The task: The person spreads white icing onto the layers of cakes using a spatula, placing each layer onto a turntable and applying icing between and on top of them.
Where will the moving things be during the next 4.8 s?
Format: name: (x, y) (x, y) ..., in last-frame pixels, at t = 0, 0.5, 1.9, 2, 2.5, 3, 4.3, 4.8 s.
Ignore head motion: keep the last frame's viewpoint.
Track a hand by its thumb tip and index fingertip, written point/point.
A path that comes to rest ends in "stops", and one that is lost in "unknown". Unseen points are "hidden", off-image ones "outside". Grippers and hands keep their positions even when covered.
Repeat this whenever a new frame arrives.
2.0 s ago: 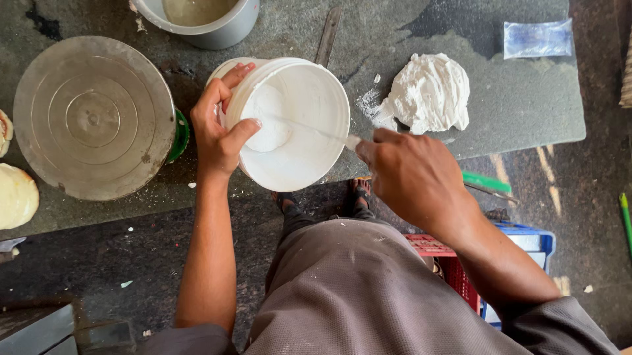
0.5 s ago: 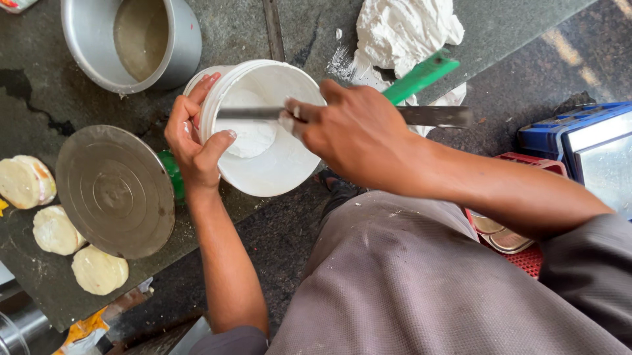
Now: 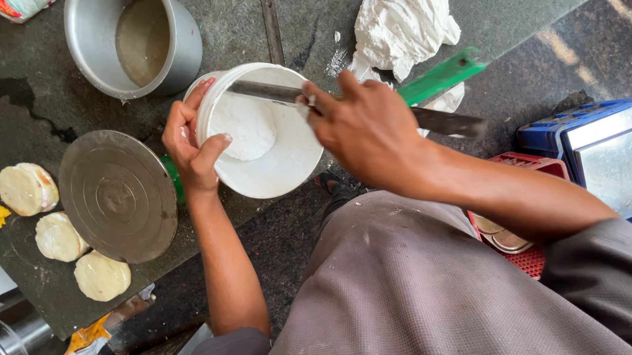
white plastic bucket: (258, 128) (267, 124) (267, 132) (266, 131) (249, 139) (264, 130) (259, 124) (259, 126)
green-handled icing spatula: (314, 100) (343, 136) (350, 137) (357, 132) (431, 76) (322, 118) (294, 85) (312, 129)
left hand: (220, 137)/(206, 121) (234, 135)/(215, 120) (222, 159)/(201, 163) (216, 164)/(201, 162) (202, 179)/(191, 178) (217, 158)/(205, 157) (210, 153)/(193, 154) (220, 163)/(202, 157)
right hand: (335, 119)/(307, 100) (348, 150)/(349, 141) (372, 149)/(388, 158) (386, 144)/(391, 156) (454, 96)/(450, 98) (352, 121)/(352, 129) (324, 98)/(286, 72) (347, 138)/(340, 133)

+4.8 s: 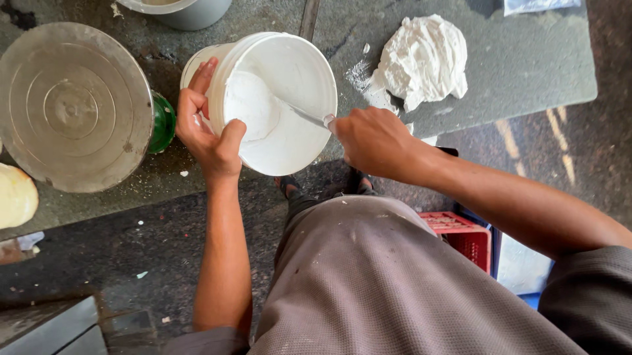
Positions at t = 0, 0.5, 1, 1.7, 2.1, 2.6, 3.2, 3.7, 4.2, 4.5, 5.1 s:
white plastic bucket: (269, 103) (267, 102) (277, 100) (270, 85) (236, 57) outside outside outside outside hidden hidden
green-handled icing spatula: (326, 123) (338, 143) (352, 73) (387, 149) (455, 110) (476, 99) (438, 108) (423, 105) (433, 95) (434, 99) (474, 99)
serrated knife with wooden handle: (309, 22) (309, 22) (309, 22) (309, 22) (309, 22) (309, 22) (309, 22) (288, 64) (245, 91) (264, 87) (264, 87)
left hand: (231, 121)/(215, 109) (233, 122)/(215, 110) (253, 111)/(236, 100) (230, 98)/(212, 89) (193, 63)/(184, 71) outside (296, 23)/(283, 8) (271, 155)/(256, 130) (240, 139)/(221, 129) (243, 137)/(226, 133) (249, 156)/(236, 150)
right hand: (356, 143)/(350, 136) (367, 153)/(357, 154) (376, 93)/(349, 65) (418, 164)/(401, 155) (465, 142)/(460, 138) (478, 136)/(471, 139) (440, 120)/(435, 125) (421, 136)/(424, 138) (431, 112)/(437, 108) (435, 122)/(438, 119) (473, 117)/(478, 126)

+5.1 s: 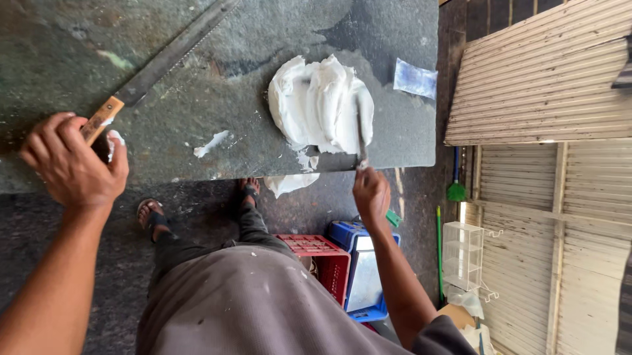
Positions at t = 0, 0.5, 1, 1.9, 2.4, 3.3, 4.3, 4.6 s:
green-handled icing spatula: (361, 153) (339, 155) (355, 173) (341, 146) (368, 168) (391, 151) (350, 151) (337, 155)
left hand: (104, 147)/(84, 134) (118, 141)/(95, 130) (112, 140)/(86, 132) (93, 142)/(77, 128) (97, 141)/(81, 129) (104, 136)/(82, 126) (111, 138)/(84, 125) (111, 135)/(85, 121)
right hand: (357, 168)/(360, 176) (333, 168)/(337, 174) (343, 176)/(345, 174) (346, 167)/(346, 172) (364, 191)/(358, 189) (393, 175)/(395, 161) (345, 158)/(347, 158) (334, 167)/(334, 168)

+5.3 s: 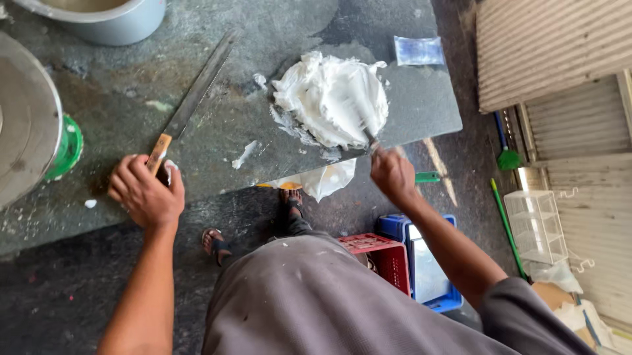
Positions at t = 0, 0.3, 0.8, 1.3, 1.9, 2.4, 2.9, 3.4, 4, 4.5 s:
green-handled icing spatula: (369, 136) (358, 137) (363, 136) (338, 178) (375, 134) (380, 126) (362, 146) (355, 162) (333, 147) (356, 140)
left hand: (167, 167)/(145, 162) (159, 166)/(139, 163) (164, 167)/(143, 164) (166, 174)/(146, 171) (165, 173)/(146, 170) (166, 181)/(149, 179) (173, 171)/(155, 173) (165, 168)/(142, 164) (158, 166)/(141, 164) (155, 169)/(137, 166)
right hand: (367, 153)/(370, 151) (356, 154)/(357, 153) (377, 156)/(378, 153) (342, 199)/(339, 199) (383, 151)/(379, 148) (383, 139)/(383, 133) (364, 149)/(363, 157) (357, 186)/(360, 162) (333, 156)/(332, 160) (356, 153)/(356, 150)

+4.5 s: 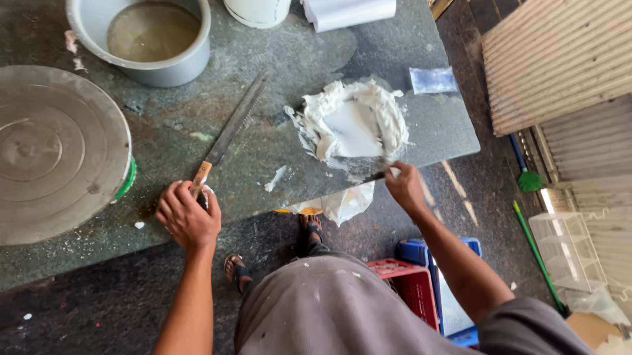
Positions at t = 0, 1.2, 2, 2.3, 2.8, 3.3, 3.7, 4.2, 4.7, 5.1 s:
left hand: (203, 186)/(188, 183) (203, 183)/(187, 181) (209, 192)/(192, 190) (207, 194)/(191, 192) (203, 204)/(188, 198) (181, 294)/(155, 294) outside outside outside outside
right hand: (385, 170)/(385, 167) (374, 165)/(378, 163) (385, 171)/(389, 170) (385, 175)/(388, 177) (398, 182)/(402, 180) unknown

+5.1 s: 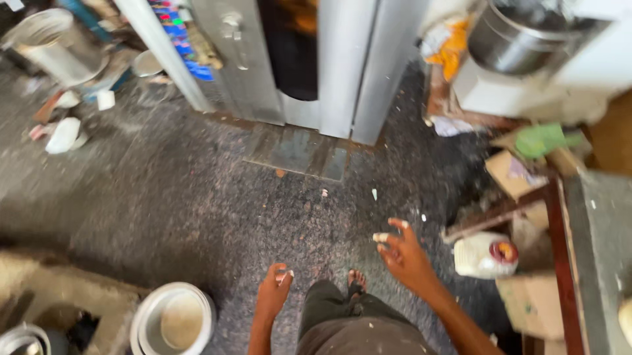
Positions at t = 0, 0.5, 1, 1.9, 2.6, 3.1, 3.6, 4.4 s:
left hand: (293, 278)/(286, 267) (337, 272)/(338, 261) (460, 315)/(467, 298) outside outside outside outside outside
right hand: (380, 249)/(377, 237) outside/(494, 354) outside unknown

